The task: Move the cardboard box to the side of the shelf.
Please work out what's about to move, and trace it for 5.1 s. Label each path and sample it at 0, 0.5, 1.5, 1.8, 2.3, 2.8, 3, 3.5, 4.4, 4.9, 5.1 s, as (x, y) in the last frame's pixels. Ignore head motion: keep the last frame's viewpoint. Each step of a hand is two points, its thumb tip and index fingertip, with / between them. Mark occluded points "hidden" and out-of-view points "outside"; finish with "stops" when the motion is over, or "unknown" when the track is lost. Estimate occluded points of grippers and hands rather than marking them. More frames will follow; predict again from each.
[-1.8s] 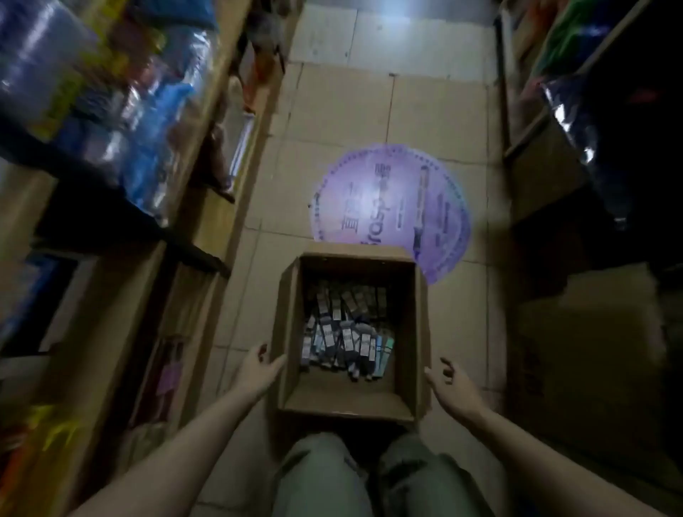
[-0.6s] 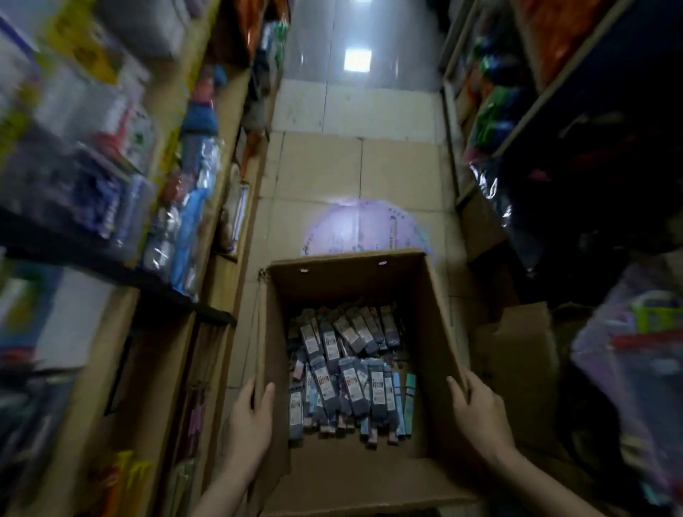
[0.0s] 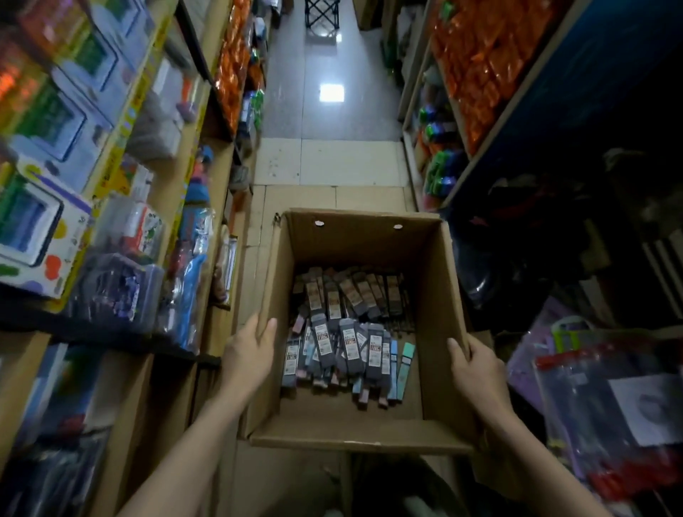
open cardboard box: (357, 333) (356, 176) outside outside outside outside outside outside outside outside outside
left hand: (274, 317)/(263, 314) (282, 163)/(271, 163) outside outside outside outside outside outside outside outside outside
right hand: (449, 340)/(443, 346) (428, 182)/(424, 185) outside outside outside outside outside outside outside outside outside

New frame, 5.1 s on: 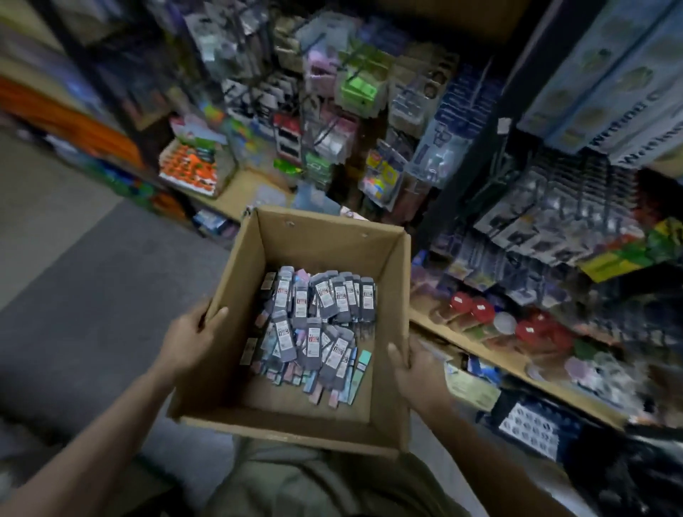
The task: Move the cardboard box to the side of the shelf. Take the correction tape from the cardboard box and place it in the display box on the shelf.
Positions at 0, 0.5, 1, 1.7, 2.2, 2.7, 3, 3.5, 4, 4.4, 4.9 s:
open cardboard box: (305, 330) (194, 300) (196, 309) (239, 325) (249, 334) stops
left hand: (226, 309)/(225, 315) (108, 317)/(110, 320) (135, 336)/(130, 337) (203, 351)/(198, 351) (214, 362)/(207, 362) (241, 346)/(231, 353) (241, 342)/(230, 351) (236, 341)/(233, 341) (247, 341)/(240, 342) (246, 341)/(240, 343) (250, 348)/(244, 348)
right hand: (391, 345)/(391, 341) (263, 281)/(272, 277) (247, 283)/(249, 280) (272, 300)/(272, 297) (277, 309)/(274, 303) (260, 324)/(260, 318) (259, 326)/(263, 318) (260, 327)/(260, 321) (263, 326)/(261, 315) (268, 327)/(262, 317) (266, 351)/(272, 342)

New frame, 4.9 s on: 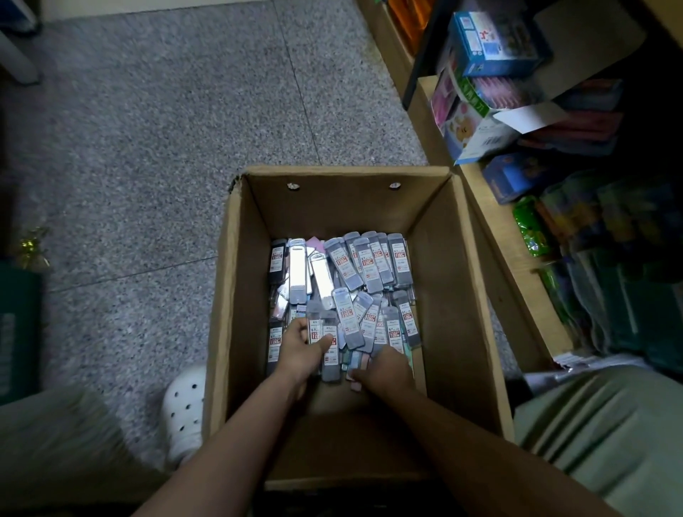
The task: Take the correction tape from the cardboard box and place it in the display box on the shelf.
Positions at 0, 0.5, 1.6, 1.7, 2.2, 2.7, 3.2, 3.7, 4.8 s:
slim pink case: hidden hidden (499, 265) (523, 262) (660, 168) hidden outside outside outside
slim blue case: hidden hidden (492, 302) (524, 287) (653, 139) outside outside outside outside
pair of grey labelled cases: (323, 344) (321, 355) (438, 270) (463, 253) (602, 86) outside outside outside outside
left hand: (330, 340)/(319, 328) (330, 348)/(315, 335) (494, 314)/(453, 254) (533, 311)/(484, 231) outside/(655, 73) outside outside outside outside
right hand: (349, 370)/(370, 362) (351, 380)/(362, 374) (463, 376)/(464, 331) (495, 378)/(505, 299) outside unknown

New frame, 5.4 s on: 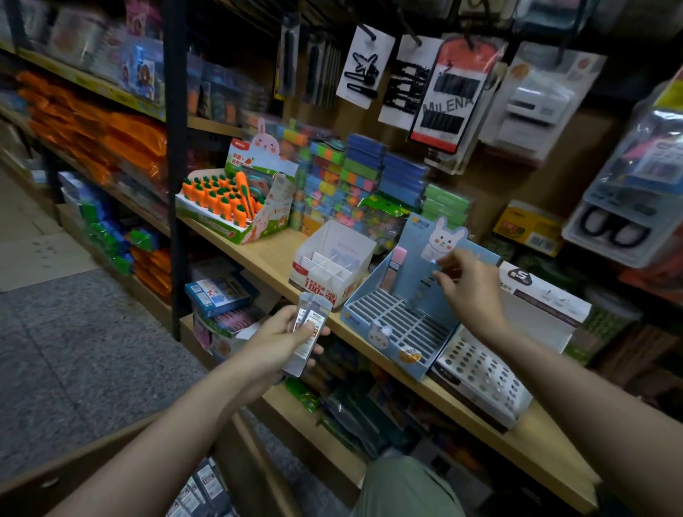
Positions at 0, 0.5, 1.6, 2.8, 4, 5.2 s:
pair of grey labelled cases: (306, 334) (312, 337) (311, 323) (329, 243) hidden hidden
left hand: (315, 321)/(321, 312) (320, 328)/(325, 319) (318, 316)/(327, 309) (326, 259)/(303, 243) outside outside
right hand: (434, 273)/(438, 264) (432, 269)/(433, 262) (319, 295)/(316, 290) (327, 232)/(336, 225) outside outside

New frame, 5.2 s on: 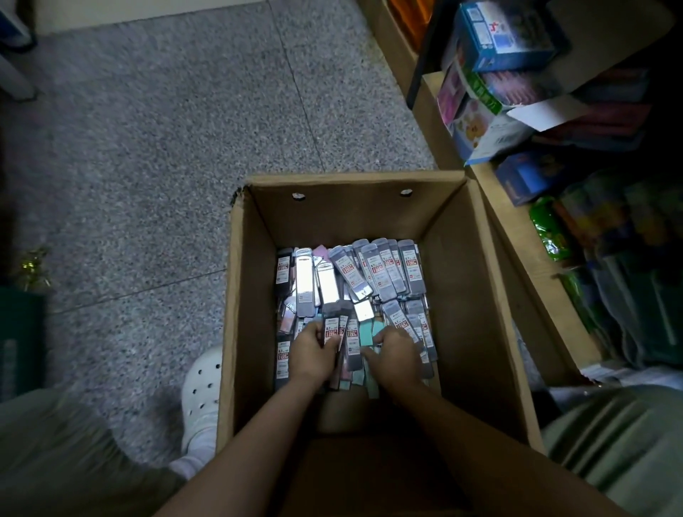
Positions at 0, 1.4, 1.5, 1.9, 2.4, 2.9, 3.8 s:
slim green case: (369, 360) hidden hidden hidden hidden outside outside
grey labelled case: (346, 339) outside outside outside outside outside outside
grey labelled case: (331, 335) outside outside outside outside outside outside
left hand: (336, 335)/(332, 336) outside outside outside outside outside outside

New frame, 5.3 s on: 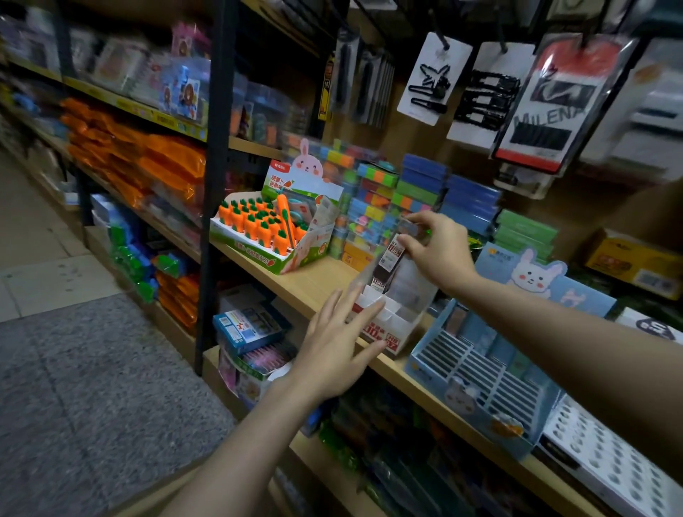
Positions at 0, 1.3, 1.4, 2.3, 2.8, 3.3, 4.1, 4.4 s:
grey labelled case: (391, 257) (379, 282) (379, 282) hidden hidden hidden hidden hidden
left hand: (386, 339)/(383, 295) outside outside outside outside outside outside outside
right hand: (399, 235)/(405, 217) outside outside outside outside outside outside outside

